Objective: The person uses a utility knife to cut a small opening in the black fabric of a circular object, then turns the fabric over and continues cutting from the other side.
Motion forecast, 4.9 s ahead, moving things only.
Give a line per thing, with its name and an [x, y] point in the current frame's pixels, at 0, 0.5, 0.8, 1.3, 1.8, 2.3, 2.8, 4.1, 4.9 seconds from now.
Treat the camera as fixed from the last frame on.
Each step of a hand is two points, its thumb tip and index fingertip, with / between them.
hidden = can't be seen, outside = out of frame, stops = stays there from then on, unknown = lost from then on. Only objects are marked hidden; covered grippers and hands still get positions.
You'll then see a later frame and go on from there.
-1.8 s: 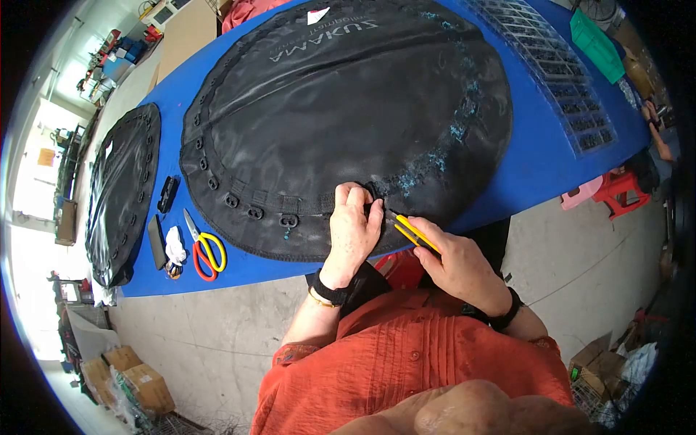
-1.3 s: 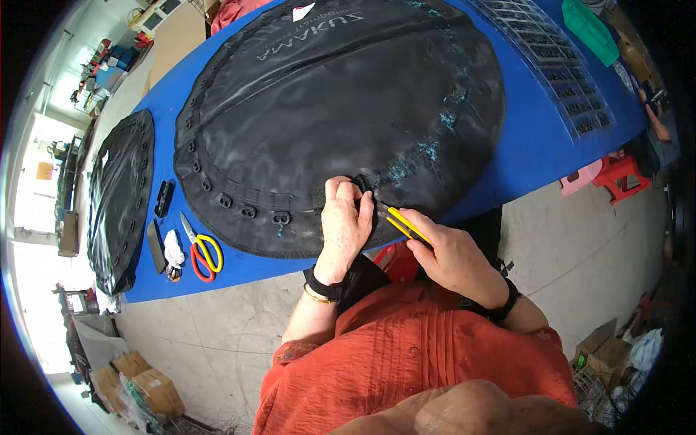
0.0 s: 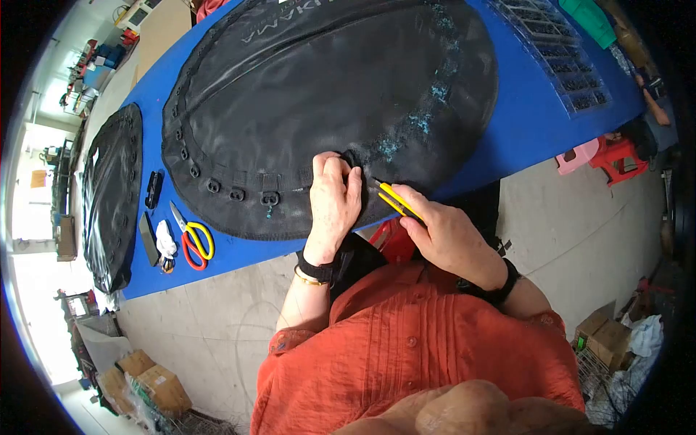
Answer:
yellow utility knife: [398, 201] [398, 202] [397, 189] [384, 178] [384, 182] [386, 193] [388, 198] [386, 181] [383, 173]
round black fabric mat with buckles: [328, 91] [324, 104] [319, 111] [307, 118] [294, 117] [295, 116] [310, 114] [316, 121] [312, 120]
right hand: [406, 220]/[401, 184] [405, 219]/[399, 183] [405, 207]/[399, 173] [394, 196]/[387, 168] [392, 196]/[383, 171] [396, 207]/[386, 180] [399, 214]/[391, 181] [397, 198]/[390, 171] [391, 191]/[385, 162]

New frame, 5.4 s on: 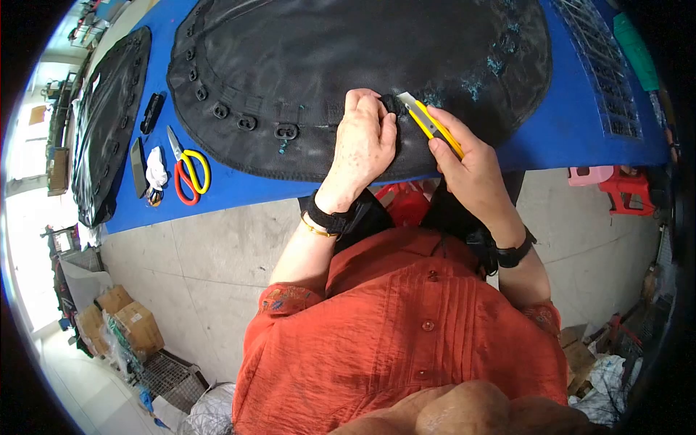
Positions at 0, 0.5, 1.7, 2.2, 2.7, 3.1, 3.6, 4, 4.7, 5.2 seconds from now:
yellow utility knife: [428, 124] [429, 125] [434, 147] [427, 138] [433, 142] [428, 132] [425, 137] [428, 144] [425, 138] [423, 140]
left hand: [391, 116]/[380, 112] [390, 116]/[381, 112] [392, 117]/[381, 113] [390, 117]/[381, 115] [388, 117]/[380, 114] [390, 116]/[381, 114] [390, 116]/[380, 114] [388, 116]/[379, 113] [389, 143]/[384, 131] [503, 410]/[514, 393]
right hand: [435, 144]/[432, 114] [435, 148]/[430, 121] [442, 167]/[440, 138] [430, 159]/[431, 131] [436, 167]/[434, 139] [431, 154]/[431, 126] [429, 159]/[429, 132] [432, 169]/[431, 141] [429, 161]/[425, 133] [428, 154]/[426, 122]

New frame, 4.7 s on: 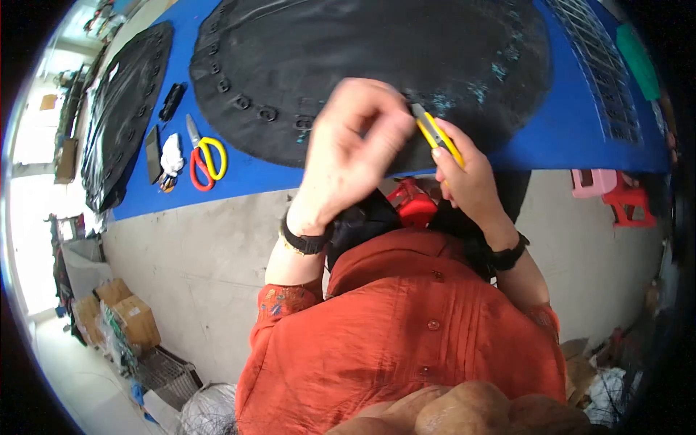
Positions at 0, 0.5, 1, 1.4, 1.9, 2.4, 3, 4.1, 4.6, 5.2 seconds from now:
left hand: [404, 125]/[400, 114] [527, 356]/[534, 342] [547, 377]/[553, 359] [540, 386]/[545, 370] [448, 302]/[485, 323] [494, 426]/[527, 423] [414, 127]/[413, 113] [404, 112]/[399, 110] stops

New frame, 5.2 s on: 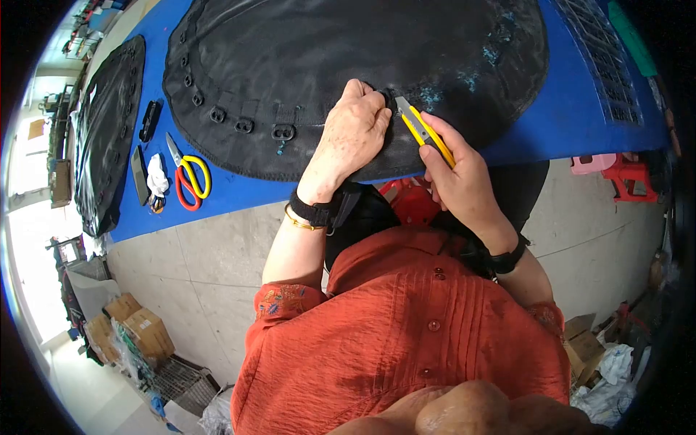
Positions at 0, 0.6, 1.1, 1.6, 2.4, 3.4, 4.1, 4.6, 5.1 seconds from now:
yellow utility knife: [422, 129] [421, 142] [429, 134] [424, 125] [422, 138] [433, 146] [428, 133] [422, 129] [418, 151]
right hand: [425, 153]/[425, 124] [426, 168]/[427, 136] [434, 158]/[433, 128] [429, 146]/[427, 117] [426, 160]/[424, 131] [439, 170]/[438, 139] [435, 158]/[434, 126] [424, 152]/[423, 125] [424, 169]/[422, 141]

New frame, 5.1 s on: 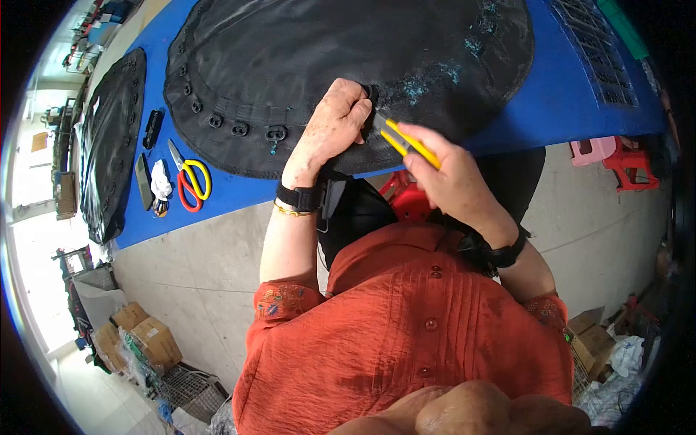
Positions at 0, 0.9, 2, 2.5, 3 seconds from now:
yellow utility knife: [403, 140] [427, 151] [406, 120] stops
round black fabric mat with buckles: [348, 48] [342, 50] [340, 60] stops
left hand: [368, 102]/[365, 105] [377, 116]/[362, 115] [366, 113]/[361, 109] stops
right hand: [411, 157]/[408, 132] [434, 174]/[432, 141] [414, 140]/[411, 106] [411, 140]/[407, 107] [409, 144]/[406, 115]

